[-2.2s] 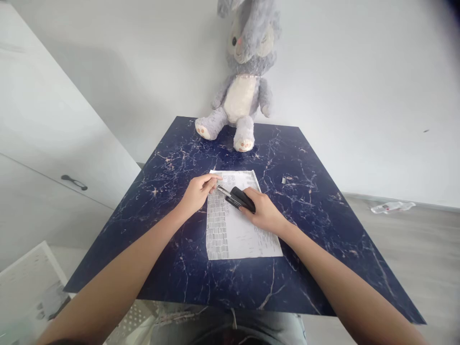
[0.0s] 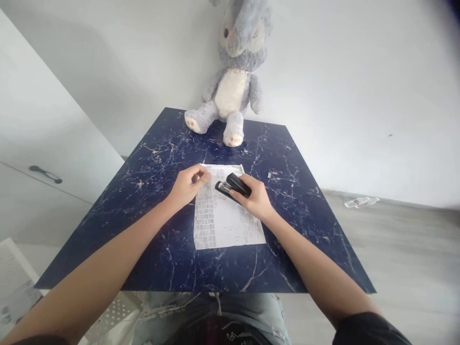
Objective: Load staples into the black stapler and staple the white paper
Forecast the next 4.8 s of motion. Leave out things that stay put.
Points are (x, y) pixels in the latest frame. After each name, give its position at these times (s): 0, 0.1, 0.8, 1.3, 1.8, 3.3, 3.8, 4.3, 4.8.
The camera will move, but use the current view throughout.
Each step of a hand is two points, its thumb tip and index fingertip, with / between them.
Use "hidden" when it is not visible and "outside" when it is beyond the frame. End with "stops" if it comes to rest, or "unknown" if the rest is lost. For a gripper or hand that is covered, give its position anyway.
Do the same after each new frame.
black stapler: (234, 188) (232, 188) (225, 194) (230, 192) (241, 188) stops
left hand: (211, 176)/(209, 180) (208, 176)/(209, 179) (206, 182)/(208, 176) (202, 182)/(207, 177) (201, 179)/(207, 177) (210, 180)/(208, 183) (209, 181)/(208, 181) (218, 185)/(218, 186) (209, 182)/(209, 183)
right hand: (230, 191)/(238, 191) (229, 190)/(236, 191) (225, 199)/(230, 198) (228, 191)/(236, 193) (240, 181)/(245, 186) (234, 187)/(242, 191) (234, 187)/(242, 191) (238, 183)/(245, 189) (237, 184)/(244, 190)

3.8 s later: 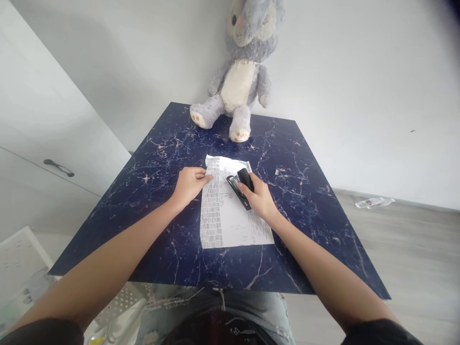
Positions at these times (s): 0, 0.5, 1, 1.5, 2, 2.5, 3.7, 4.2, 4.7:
left hand: (214, 177)/(213, 177) (223, 181)/(223, 182) (214, 177)/(213, 178) (212, 178)/(209, 179) (212, 178)/(210, 181) (211, 177)/(210, 181) (209, 173)/(208, 168) (208, 179)/(206, 164) (209, 175)/(203, 168)

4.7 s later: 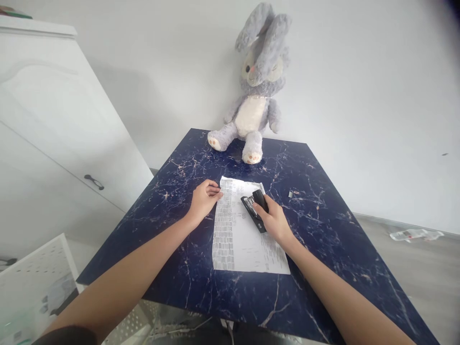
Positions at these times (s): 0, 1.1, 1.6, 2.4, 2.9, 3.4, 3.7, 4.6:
black stapler: (256, 209) (267, 203) (266, 202) (272, 200) (276, 199) (279, 200) (279, 211) (269, 298)
white printed paper: (247, 225) (251, 225) (251, 229) (256, 227) (254, 229) (250, 221) stops
left hand: (224, 194)/(219, 188) (229, 198)/(223, 188) (236, 210)/(235, 198) (244, 214)/(247, 200) (241, 211)/(243, 202) (242, 218)/(241, 196) (240, 215)/(240, 199) (240, 215)/(241, 203)
right hand: (254, 202)/(261, 210) (268, 195)/(270, 201) (267, 194)/(270, 201) unknown

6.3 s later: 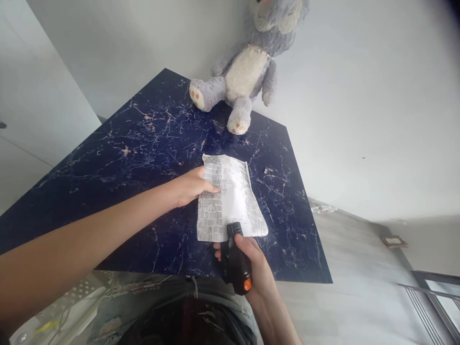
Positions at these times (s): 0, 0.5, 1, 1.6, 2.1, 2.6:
black stapler: (236, 259) (251, 276) (226, 165) (266, 212) (241, 197) (173, 163)
white printed paper: (229, 197) (222, 189) (220, 193) (254, 226) (226, 210) (156, 178)
left hand: (224, 192)/(225, 178) (212, 184)/(205, 168) (211, 180)/(216, 167) (214, 166)/(217, 165) (137, 104)/(132, 115) (95, 89)/(96, 110)
right hand: (237, 233)/(223, 244) (247, 269)/(237, 263) (227, 175)/(229, 172) (279, 191)/(271, 193) (240, 166)/(249, 159) (168, 131)/(180, 123)

